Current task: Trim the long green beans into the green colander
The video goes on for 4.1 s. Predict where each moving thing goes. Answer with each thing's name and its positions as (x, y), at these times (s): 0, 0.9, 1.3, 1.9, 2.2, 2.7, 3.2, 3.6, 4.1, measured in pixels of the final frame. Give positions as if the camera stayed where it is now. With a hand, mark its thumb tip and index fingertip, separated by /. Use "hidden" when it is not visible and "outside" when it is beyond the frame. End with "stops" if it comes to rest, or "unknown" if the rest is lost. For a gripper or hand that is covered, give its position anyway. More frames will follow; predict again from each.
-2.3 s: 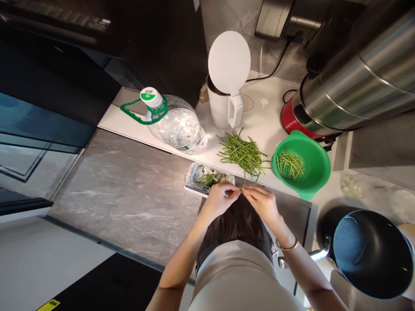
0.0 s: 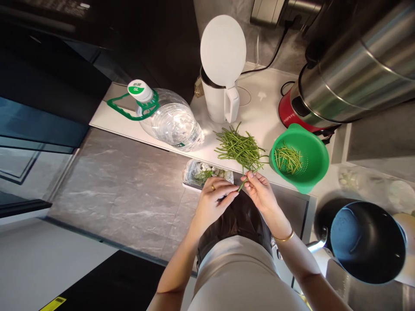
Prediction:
long green bean: (244, 182) (240, 178) (245, 175) (236, 181) (244, 184) (247, 175) (248, 174) hidden hidden
left hand: (235, 194)/(240, 190) (229, 190)/(231, 186) (231, 190)/(235, 187) (230, 186)/(232, 186) (195, 168)/(197, 165) (222, 180)/(225, 178) (237, 188)/(239, 182) (235, 184)/(239, 182) (235, 182)/(240, 181)
right hand: (248, 174)/(247, 177) (236, 183)/(233, 179) (235, 181)/(238, 187) (235, 197)/(239, 201) (245, 206)/(247, 208) (241, 182)/(234, 187) (241, 179)/(236, 187) (289, 161)/(298, 154) (244, 147)/(239, 146)

